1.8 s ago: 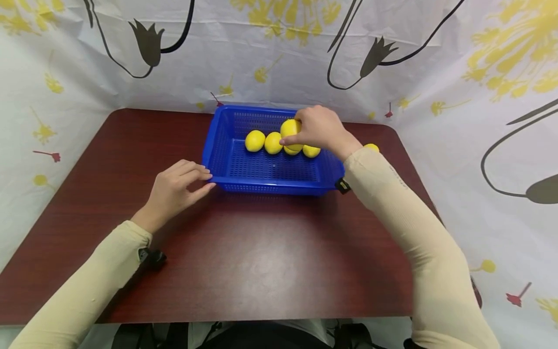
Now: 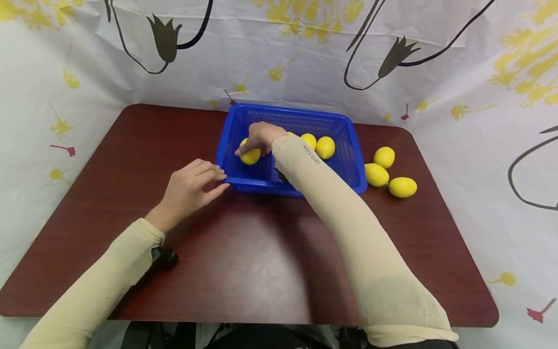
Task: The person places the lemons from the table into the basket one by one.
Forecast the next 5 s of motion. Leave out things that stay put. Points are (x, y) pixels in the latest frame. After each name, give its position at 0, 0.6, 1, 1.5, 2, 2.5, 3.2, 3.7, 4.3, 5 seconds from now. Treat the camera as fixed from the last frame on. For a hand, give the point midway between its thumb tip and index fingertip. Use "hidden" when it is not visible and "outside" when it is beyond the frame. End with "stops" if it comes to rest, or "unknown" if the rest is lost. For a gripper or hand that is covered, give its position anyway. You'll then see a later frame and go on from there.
right hand: (250, 150) (248, 153) (248, 155) (249, 154) (257, 139) (284, 98) (354, 107) (387, 143) (380, 169) (378, 177)

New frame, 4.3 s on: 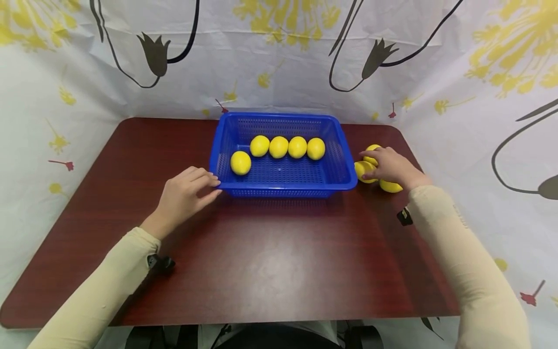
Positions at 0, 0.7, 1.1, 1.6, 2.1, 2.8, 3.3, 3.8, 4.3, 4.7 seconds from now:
yellow lemon: (366, 172) (365, 173) (366, 174) (366, 173) (367, 168) (364, 146) (338, 133) (306, 129) (278, 122) (266, 126)
right hand: (366, 166) (366, 174) (368, 175) (368, 175) (372, 169) (371, 151) (345, 140) (313, 136) (284, 128) (272, 132)

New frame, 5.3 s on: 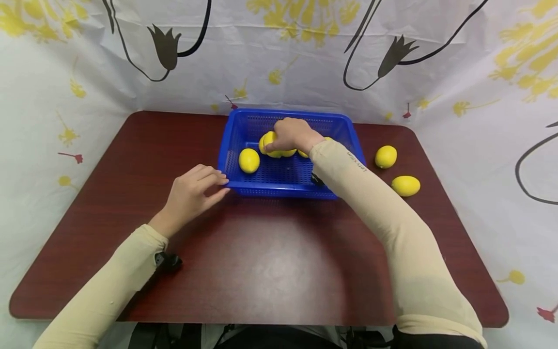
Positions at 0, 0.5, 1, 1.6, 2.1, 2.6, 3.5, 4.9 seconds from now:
yellow lemon: (274, 144) (271, 156) stops
right hand: (278, 146) (274, 156) (273, 161) (272, 161) (272, 160) (277, 145) (320, 132) (396, 161)

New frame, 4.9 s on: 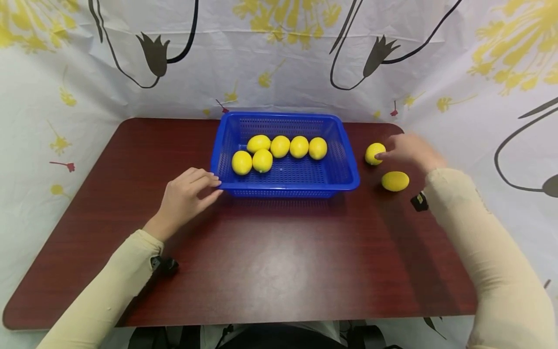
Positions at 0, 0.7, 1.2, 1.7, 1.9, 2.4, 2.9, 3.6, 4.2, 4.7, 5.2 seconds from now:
yellow lemon: (395, 181) (394, 181) (394, 181) (395, 178) (398, 173) (404, 149) (388, 132) (317, 117) (291, 130) (283, 149) (281, 158)
right hand: (385, 156) (391, 182) (394, 183) (396, 182) (399, 177) (407, 152) (389, 136) (317, 120) (289, 133) (283, 151) (283, 160)

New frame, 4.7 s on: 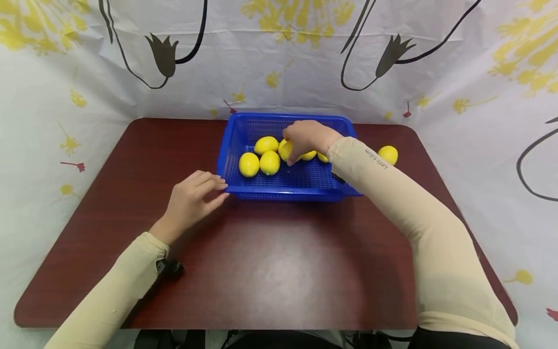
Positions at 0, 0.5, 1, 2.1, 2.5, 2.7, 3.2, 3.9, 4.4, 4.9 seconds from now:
yellow lemon: (291, 151) (289, 160) (289, 164) (289, 167) stops
right hand: (291, 153) (291, 163) (290, 167) (290, 171) (289, 170) (290, 169) (292, 149) (307, 136) (342, 129) (373, 127)

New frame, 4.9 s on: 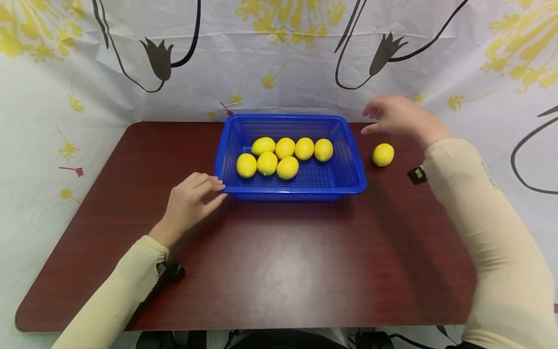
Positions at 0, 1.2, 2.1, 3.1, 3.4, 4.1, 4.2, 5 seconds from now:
yellow lemon: (383, 155) (383, 155) (380, 156) (378, 156) (379, 154) (377, 132) (375, 131) (330, 130)
right hand: (367, 125) (387, 154) (384, 156) (380, 157) (382, 155) (380, 134) (377, 133) (332, 132)

